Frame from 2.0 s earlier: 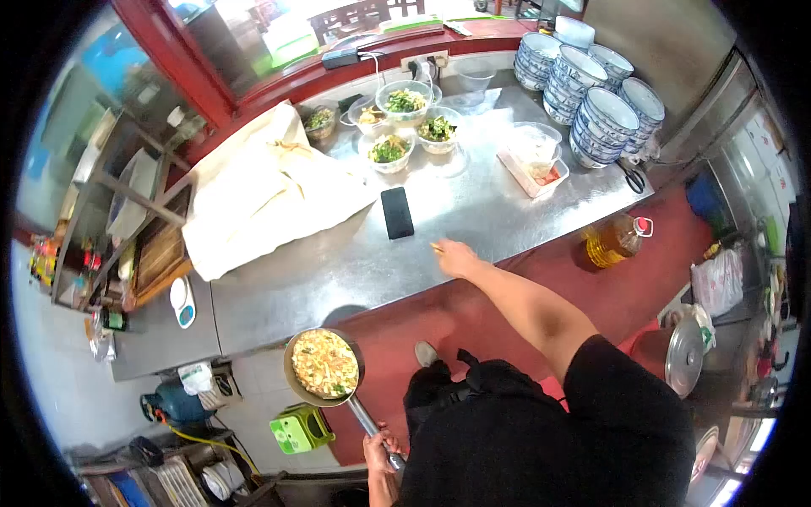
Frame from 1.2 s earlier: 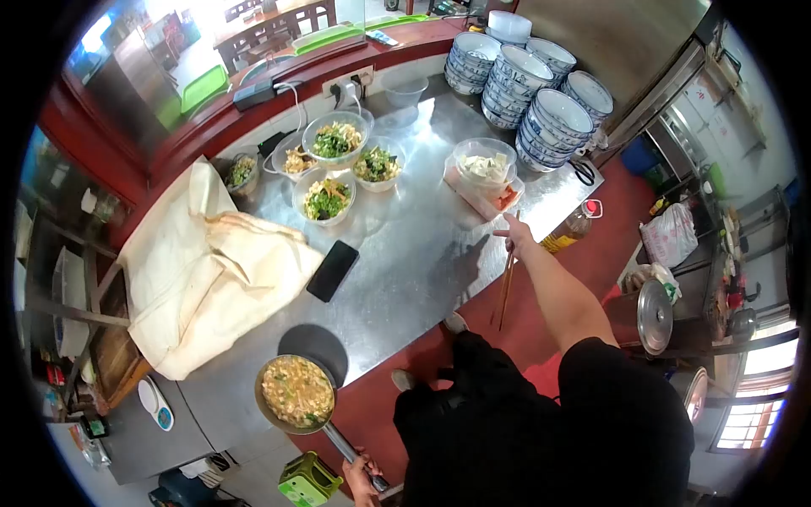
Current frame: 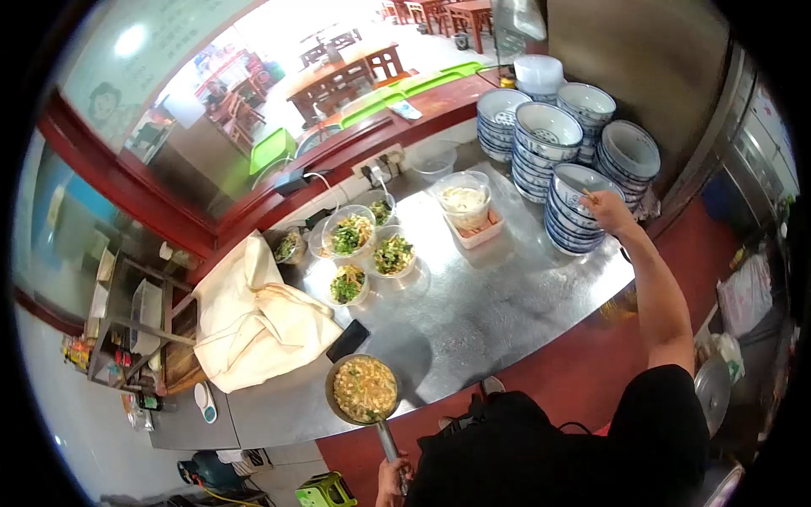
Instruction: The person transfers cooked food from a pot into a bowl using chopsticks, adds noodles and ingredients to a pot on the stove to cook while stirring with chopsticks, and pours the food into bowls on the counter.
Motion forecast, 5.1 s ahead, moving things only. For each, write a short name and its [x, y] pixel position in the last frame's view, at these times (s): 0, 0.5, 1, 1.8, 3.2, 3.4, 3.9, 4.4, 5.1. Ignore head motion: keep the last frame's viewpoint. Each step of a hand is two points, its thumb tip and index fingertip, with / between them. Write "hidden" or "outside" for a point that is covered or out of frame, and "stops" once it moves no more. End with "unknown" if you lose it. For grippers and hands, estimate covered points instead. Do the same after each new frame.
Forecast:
steel saucepan with long handle: [364, 389] [361, 395] [349, 383] [389, 349] [411, 334] [408, 333] [381, 329] [354, 339] [344, 345]
pair of long wooden chopsticks: hidden [616, 264] [490, 348] [450, 318] [461, 344] [466, 343] [479, 342] [458, 343] [454, 340]
blue and white ceramic bowl: [585, 190] [558, 175] [435, 323] [426, 345] stops
left hand: [403, 458]/[403, 454] [402, 464]/[402, 460] [388, 461]/[388, 456] [405, 437]/[405, 432] [397, 421]/[385, 415] [394, 420]/[381, 414] [384, 420]/[370, 413] [380, 423]/[373, 423] [379, 428]/[375, 425]
right hand: [581, 202]/[590, 209] [609, 162]/[605, 174] [437, 356]/[450, 352] [472, 297]/[465, 310] [472, 336]/[464, 333] [482, 337]/[473, 335] [503, 338]/[495, 335] [474, 337]/[466, 335] [468, 338]/[462, 337]

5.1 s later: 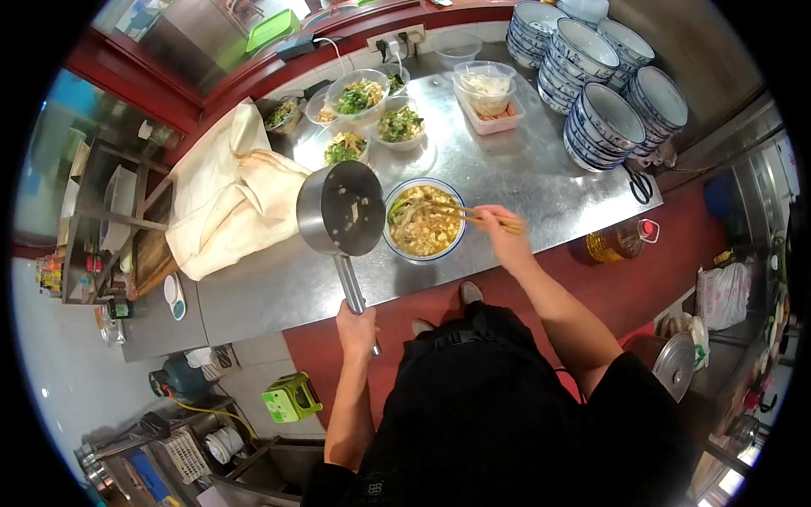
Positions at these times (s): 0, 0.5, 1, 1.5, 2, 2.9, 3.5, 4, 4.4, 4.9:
steel saucepan with long handle: [341, 209] [371, 203] [378, 201] [371, 171] [319, 210] [302, 242] [330, 332] [346, 435] outside outside
pair of long wooden chopsticks: [466, 215] [446, 216] [472, 218] [408, 286] [364, 308] [364, 312] [405, 377] [424, 459] outside outside
blue and white ceramic bowl: [613, 115] [613, 115] [613, 115] [613, 115] [618, 112] [589, 126] [495, 188] [486, 304] hidden hidden
left hand: [369, 308]/[365, 305] [384, 309]/[379, 307] [376, 306]/[366, 302] [385, 273]/[407, 284] [351, 295]/[368, 301] [345, 307]/[367, 321] [387, 380]/[405, 380] [413, 459]/[425, 453] outside outside
right hand: [482, 216]/[475, 214] [464, 219]/[454, 214] [499, 217]/[486, 213] [437, 267]/[421, 270] [608, 136]/[622, 130] [632, 133]/[616, 141] [513, 232]/[515, 223] [467, 403]/[451, 390] outside outside

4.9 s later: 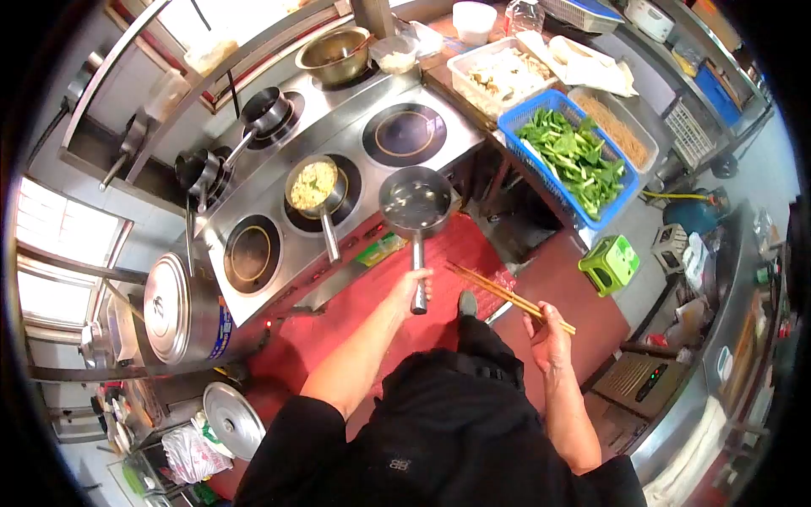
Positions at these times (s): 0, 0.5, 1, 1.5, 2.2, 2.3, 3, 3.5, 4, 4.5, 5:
steel saucepan with long handle: [414, 202] [395, 145] [388, 129] stops
pair of long wooden chopsticks: [511, 298] [480, 205] [354, 148] [290, 166] [308, 167] [311, 169] [319, 157] [303, 143] [298, 155] [295, 154] [309, 161]
left hand: [431, 269]/[427, 273] [423, 183]/[429, 190] [325, 239]/[311, 233] [328, 241]/[339, 246] [330, 258]/[341, 263] [324, 268]/[334, 274] [345, 306]/[355, 310] unknown
right hand: [551, 307]/[544, 304] [527, 195]/[512, 201] [373, 134]/[370, 139] [288, 168]/[286, 167] [305, 168]/[303, 169] [312, 165]/[309, 166] [329, 149]/[328, 151] [310, 133]/[307, 134] [298, 155]/[293, 158] [293, 153]/[290, 153] [314, 156]/[309, 156]

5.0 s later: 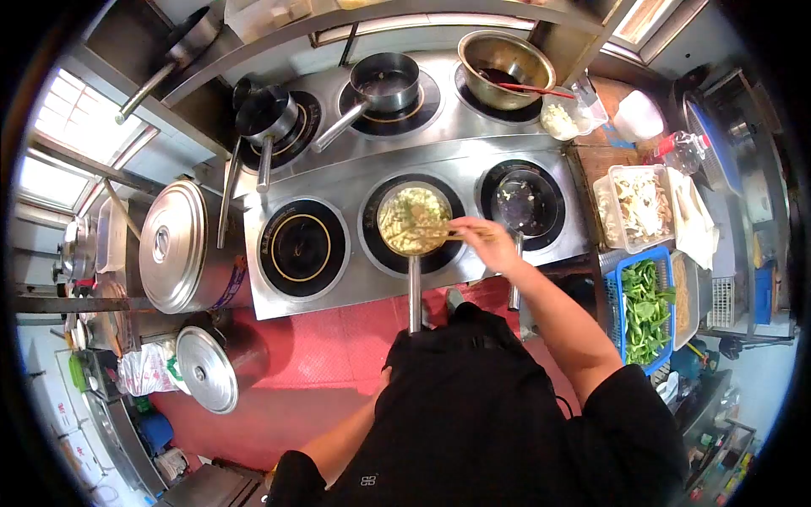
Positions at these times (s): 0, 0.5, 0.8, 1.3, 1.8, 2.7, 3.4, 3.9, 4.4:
pair of long wooden chopsticks: [451, 232] [443, 197] [447, 235] [456, 225] [452, 229] [463, 232] [459, 228] [435, 207] [424, 213]
right hand: [461, 231]/[453, 225] [450, 198]/[444, 191] [454, 232]/[445, 226] [467, 220]/[458, 215] [464, 227]/[457, 222] [475, 229]/[467, 221] [475, 229]/[467, 220] [445, 207]/[438, 199] [431, 214]/[423, 209]

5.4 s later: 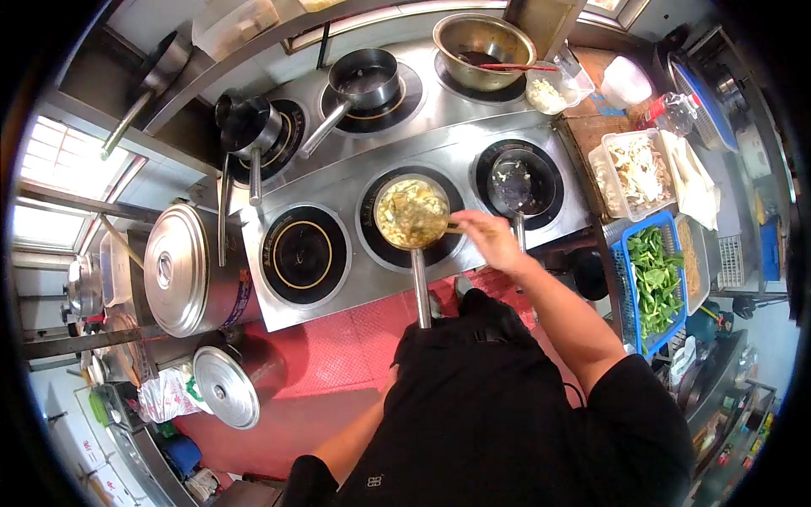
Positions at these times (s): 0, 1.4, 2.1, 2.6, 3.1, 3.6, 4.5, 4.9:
pair of long wooden chopsticks: [452, 227] [483, 233] [504, 264] [466, 347] [422, 377] [405, 380] [399, 371] [409, 368]
right hand: [464, 224]/[456, 217] [504, 229]/[496, 225] [547, 259]/[529, 257] [509, 304]/[493, 319] [466, 289]/[464, 280] [447, 276]/[450, 265] [449, 278]/[452, 265] [450, 288]/[446, 283]

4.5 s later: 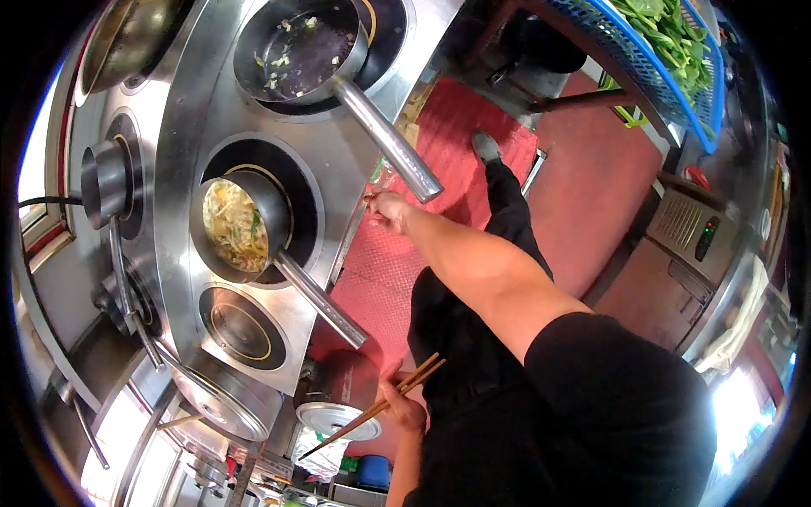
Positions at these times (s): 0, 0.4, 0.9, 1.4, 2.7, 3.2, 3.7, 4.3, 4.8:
pair of long wooden chopsticks: [374, 408] [377, 406] [385, 379] [543, 224] [559, 64] [559, 111] [483, 229] [298, 419] [309, 435]
left hand: [380, 383]/[399, 364] [386, 382]/[403, 361] [414, 339]/[440, 292] [590, 127]/[549, 126] [560, 13]/[556, 43] [558, 44]/[558, 59] [502, 139]/[524, 119] [293, 395]/[324, 352] [295, 426]/[307, 397]
right hand: [368, 212]/[364, 189] [386, 214]/[380, 209] [620, 148]/[614, 167] unknown

